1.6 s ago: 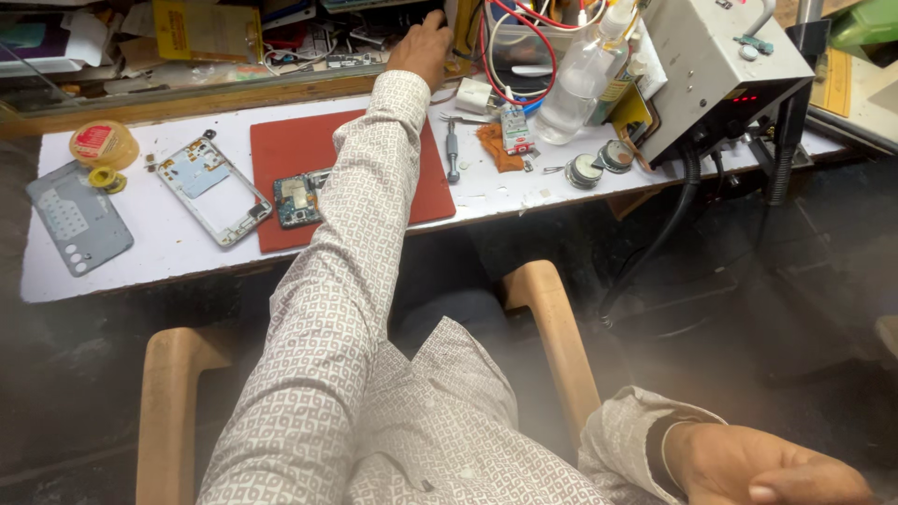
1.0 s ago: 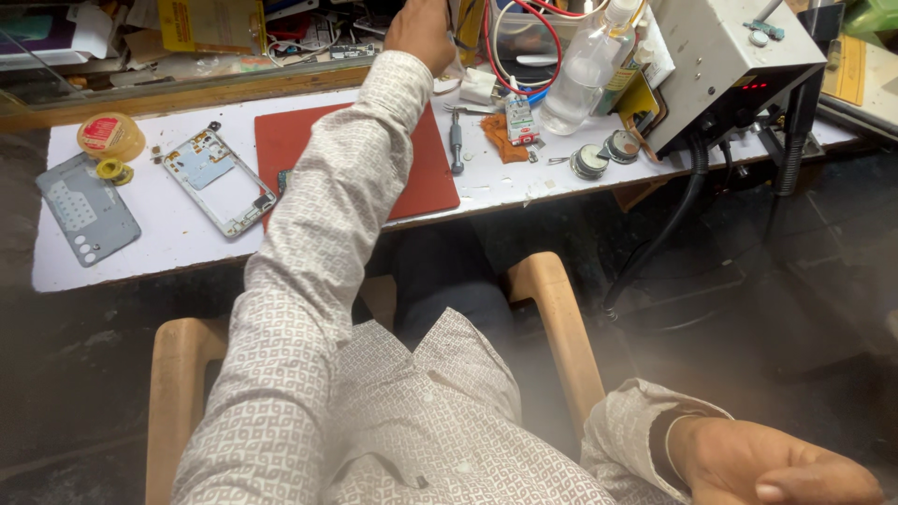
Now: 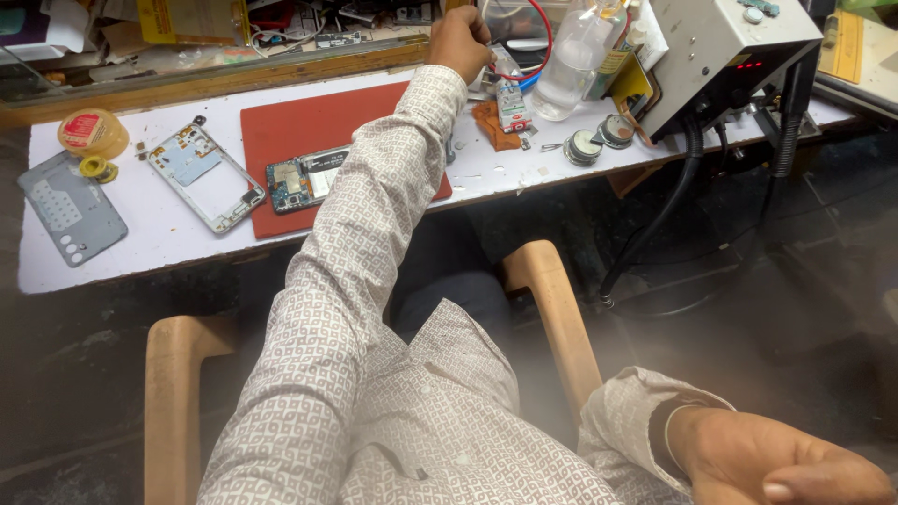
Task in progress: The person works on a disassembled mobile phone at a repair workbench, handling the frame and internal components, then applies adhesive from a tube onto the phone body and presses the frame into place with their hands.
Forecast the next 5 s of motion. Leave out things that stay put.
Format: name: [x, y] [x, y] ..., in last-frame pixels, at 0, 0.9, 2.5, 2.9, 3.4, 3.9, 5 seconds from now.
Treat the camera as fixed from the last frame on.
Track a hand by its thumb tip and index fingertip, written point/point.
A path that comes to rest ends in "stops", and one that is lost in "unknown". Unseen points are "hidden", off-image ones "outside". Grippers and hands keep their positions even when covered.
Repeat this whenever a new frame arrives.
black touchscreen smartphone: hidden hidden hidden [583, 190] [544, 187] [535, 191] hidden
small clear plastic bag: hidden [524, 63] [206, 64] stops
left hand: [490, 47]/[487, 37] [540, 70]/[521, 45] [360, 56]/[365, 48] [377, 321]/[407, 294] [363, 309]/[373, 306] [352, 298]/[364, 295] [370, 301]/[380, 296]
right hand: outside outside outside/[844, 480] [637, 236]/[527, 211] [562, 226]/[513, 202] [516, 263]/[500, 218] unknown

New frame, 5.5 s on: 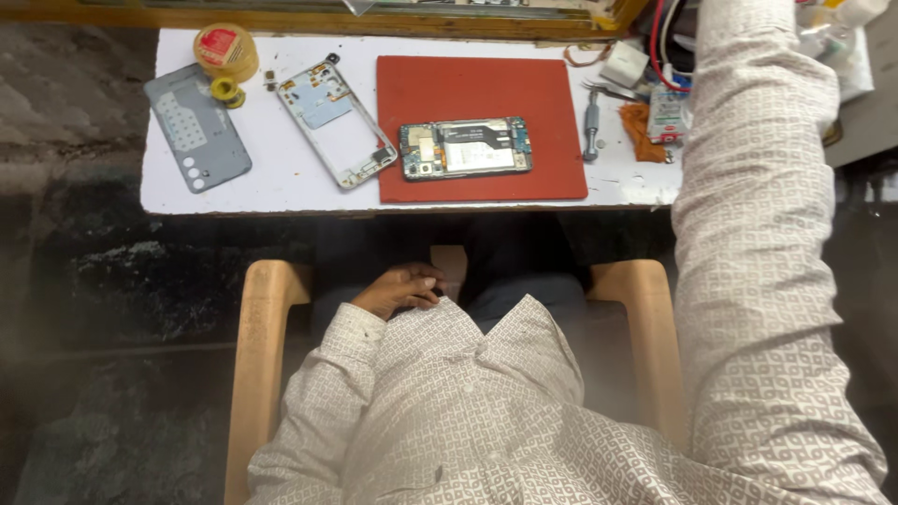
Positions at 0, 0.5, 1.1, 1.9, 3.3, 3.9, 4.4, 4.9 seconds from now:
silver phone mid-frame: [337, 123] [337, 123] [335, 116] [339, 99] [520, 186] [530, 171] [481, 135] [466, 136]
left hand: [434, 281]/[440, 276] [445, 289]/[452, 279] [313, 111]/[288, 129] [294, 84]/[298, 109] [480, 188]/[463, 205] [474, 120]/[451, 91] [443, 178]/[427, 106] [440, 180]/[412, 95]

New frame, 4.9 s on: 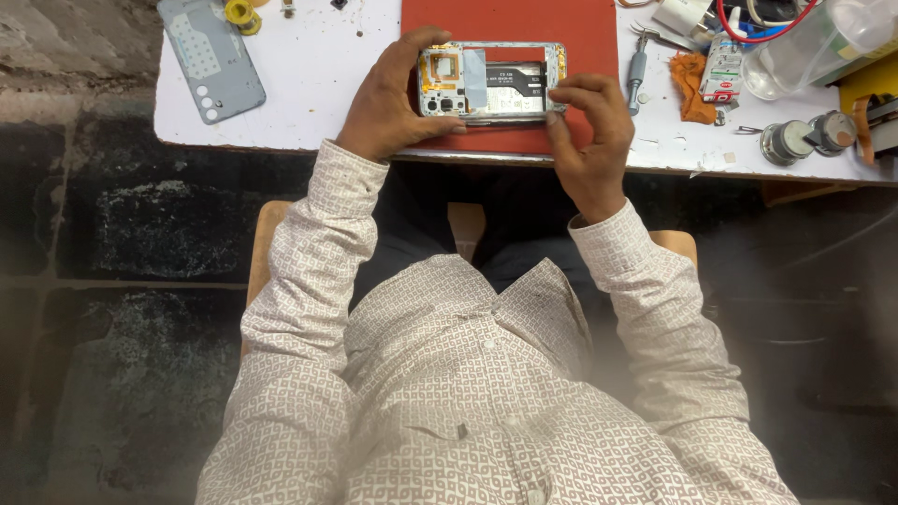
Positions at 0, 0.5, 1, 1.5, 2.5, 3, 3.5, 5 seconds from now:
silver phone mid-frame: [492, 81] [492, 73] [457, 11] [450, 5] [453, 14] [457, 15] [493, 38] [519, 51]
opened phone body with exposed battery: [494, 93] [494, 93] [494, 93] [521, 73] [501, 92] [508, 99] [498, 108] [498, 108]
left hand: [464, 135]/[441, 37] [468, 129]/[443, 29] [449, 70]/[391, 2] [438, 59]/outside [439, 66]/outside [398, 88]/[400, 1] [442, 97]/[499, 60] [461, 43]/[472, 41]
right hand: [552, 113]/[554, 96] [509, 86]/[501, 47] [549, 99]/[577, 22] [518, 120]/[586, 41] [534, 119]/[518, 8] [517, 127]/[559, 34] [530, 94]/[535, 64] [561, 82]/[558, 59]

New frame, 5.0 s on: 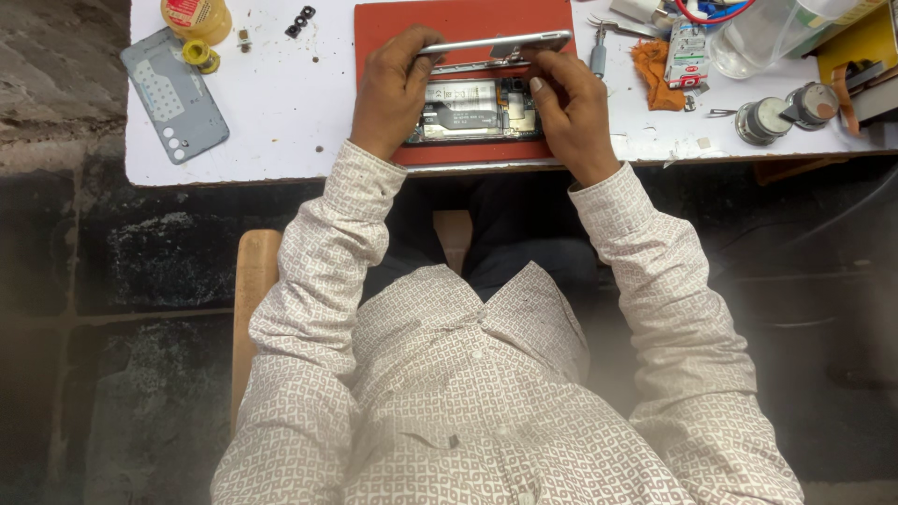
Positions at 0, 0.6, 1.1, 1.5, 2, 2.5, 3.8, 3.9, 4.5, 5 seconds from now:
silver phone mid-frame: [491, 53] [486, 43] [486, 39] [487, 42] [479, 40] [473, 40] [468, 41] [468, 41] [459, 47] [461, 45]
left hand: [432, 51]/[443, 49] [444, 45]/[439, 19] [473, 49]/[503, 10] [474, 47]/[490, 37] [469, 46]/[478, 47] [470, 48]/[488, 40] [470, 66]/[491, 54] [472, 61]/[492, 53] [477, 58]/[473, 68] [469, 63]/[472, 59]
right hand: [538, 79]/[532, 56] [533, 83]/[524, 46] [508, 116]/[517, 57] [506, 134]/[531, 61] [508, 117]/[528, 54] [516, 100]/[525, 45] [525, 91]/[525, 55] [529, 88]/[528, 54] [523, 89]/[525, 49] [525, 80]/[536, 51]

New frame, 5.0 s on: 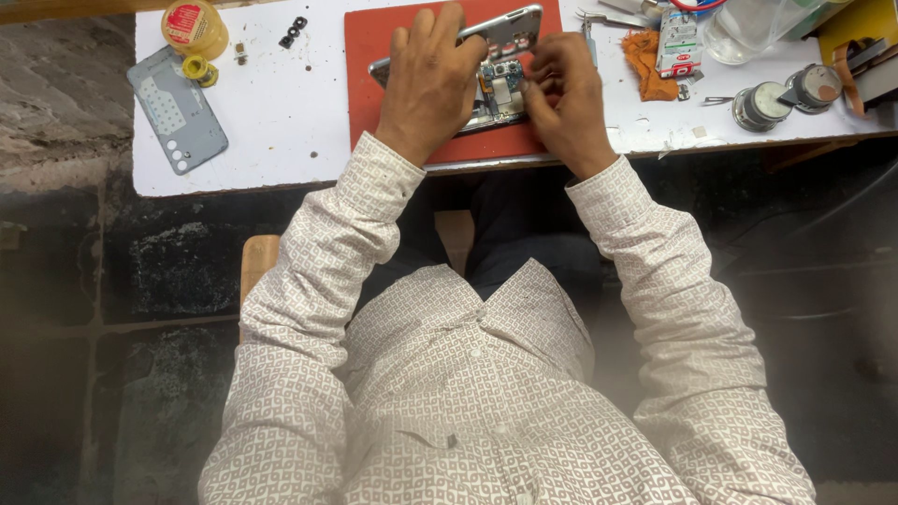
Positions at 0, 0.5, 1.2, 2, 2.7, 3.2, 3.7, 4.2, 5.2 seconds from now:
silver phone mid-frame: [457, 46] [475, 55] [469, 42] [449, 47] [461, 77] stops
left hand: [466, 64]/[469, 60] [476, 92]/[479, 81] [471, 54]/[466, 64] [479, 45]/[470, 57] [471, 61]/[471, 63] [470, 68]/[472, 67] [473, 61]/[473, 66] [482, 65]/[478, 70] [474, 66]/[476, 73]
right hand: [523, 78]/[532, 48] [537, 60]/[534, 53] [533, 56]/[530, 45] [531, 58]/[535, 27] [535, 64]/[535, 43] [543, 78]/[550, 80] [532, 86]/[532, 78] [530, 86]/[530, 79] [512, 97]/[506, 86]

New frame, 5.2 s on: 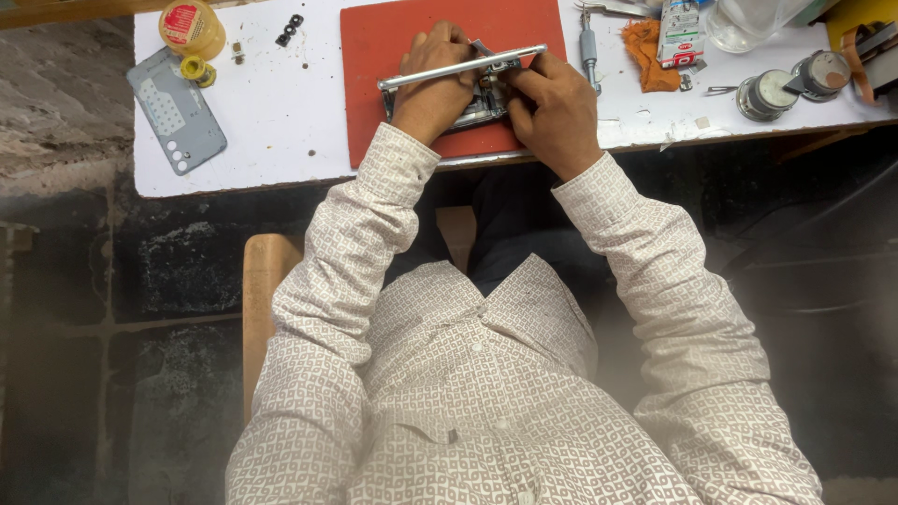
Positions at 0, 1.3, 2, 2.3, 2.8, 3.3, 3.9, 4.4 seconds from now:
silver phone mid-frame: [462, 70] [465, 73] [464, 74] [465, 75] [455, 83] [465, 83] [459, 93] [464, 93]
left hand: [474, 61]/[477, 67] [470, 65]/[474, 64] [468, 66]/[474, 62] [469, 71]/[475, 62] [473, 76]/[469, 26] [497, 116]/[481, 49] [432, 166]/[425, 122] [420, 151]/[394, 87]
right hand: [513, 90]/[507, 80] [501, 94]/[488, 79] [515, 99]/[515, 96] [508, 102]/[497, 89] [506, 97]/[496, 87] [544, 93]/[539, 95] [552, 89]/[542, 79] [526, 110]/[510, 42]

